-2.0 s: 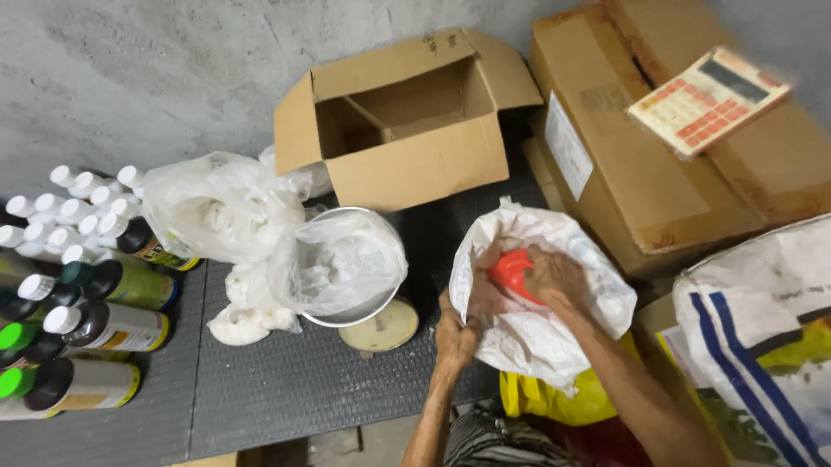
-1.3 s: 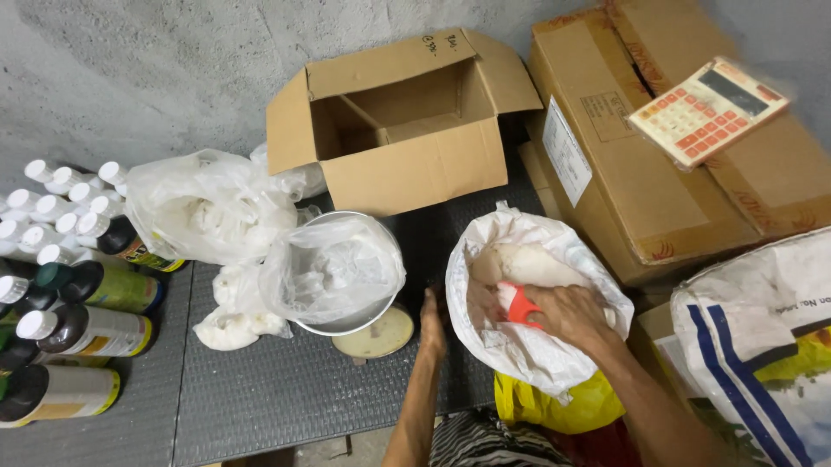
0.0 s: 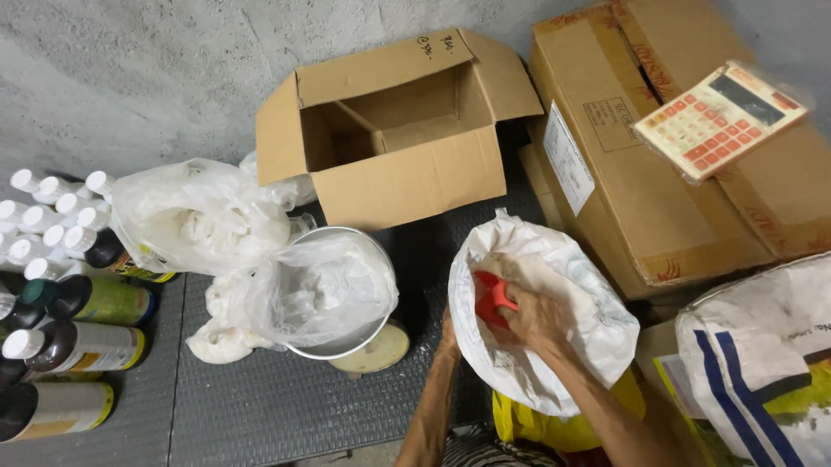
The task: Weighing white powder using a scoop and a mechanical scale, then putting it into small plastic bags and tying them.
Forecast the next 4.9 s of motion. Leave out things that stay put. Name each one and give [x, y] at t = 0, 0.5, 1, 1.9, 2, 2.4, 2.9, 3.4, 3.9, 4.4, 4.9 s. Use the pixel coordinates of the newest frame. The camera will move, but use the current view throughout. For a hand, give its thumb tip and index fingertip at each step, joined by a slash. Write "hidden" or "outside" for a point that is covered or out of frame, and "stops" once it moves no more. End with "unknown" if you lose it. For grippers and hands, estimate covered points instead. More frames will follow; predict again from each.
red plastic scoop: [492, 297] [509, 295] [500, 296] [509, 317] [502, 313] [493, 313] [504, 290] [532, 301] [547, 299] [559, 303] [516, 320]
left hand: [463, 297]/[473, 287] [438, 263]/[462, 254] [445, 256]/[475, 258] [447, 266]/[470, 270] [447, 269]/[473, 272] [446, 274]/[469, 274] [458, 281]/[469, 278] [485, 283]/[453, 255] [483, 312]/[482, 267] [484, 293]/[464, 261] [383, 352]/[381, 327]
right hand: [504, 312]/[503, 294] [511, 309]/[526, 292] [505, 315]/[519, 304] [516, 333]/[511, 309] [516, 322]/[502, 291] [499, 312]/[502, 295] [510, 301]/[517, 286] [544, 321]/[556, 313] [559, 313]/[575, 307] [572, 322]/[587, 315] [532, 344]/[549, 338]

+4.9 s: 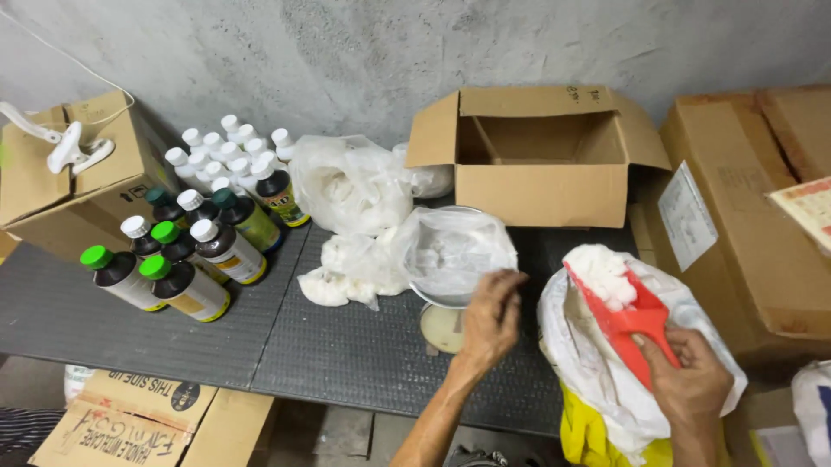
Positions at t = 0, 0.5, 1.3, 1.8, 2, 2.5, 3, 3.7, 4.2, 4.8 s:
red plastic scoop: [630, 315] [483, 254] [465, 250] [466, 245] [469, 248] [509, 248] [645, 318] [621, 301] [615, 320] [591, 318]
left hand: [515, 297]/[520, 275] [400, 266]/[381, 252] [397, 267]/[387, 247] [401, 267]/[391, 247] [404, 268]/[393, 248] [408, 269]/[389, 245] [521, 303]/[515, 279] [574, 313]/[540, 279] [566, 321]/[548, 281] [572, 316]/[554, 279]
right hand: [643, 339]/[660, 338] [498, 263]/[517, 248] [474, 260]/[481, 240] [472, 261]/[480, 240] [475, 259]/[484, 237] [524, 261]/[542, 244] [659, 324]/[676, 311] [639, 300]/[629, 294] [632, 320]/[625, 310] [608, 324]/[598, 302]

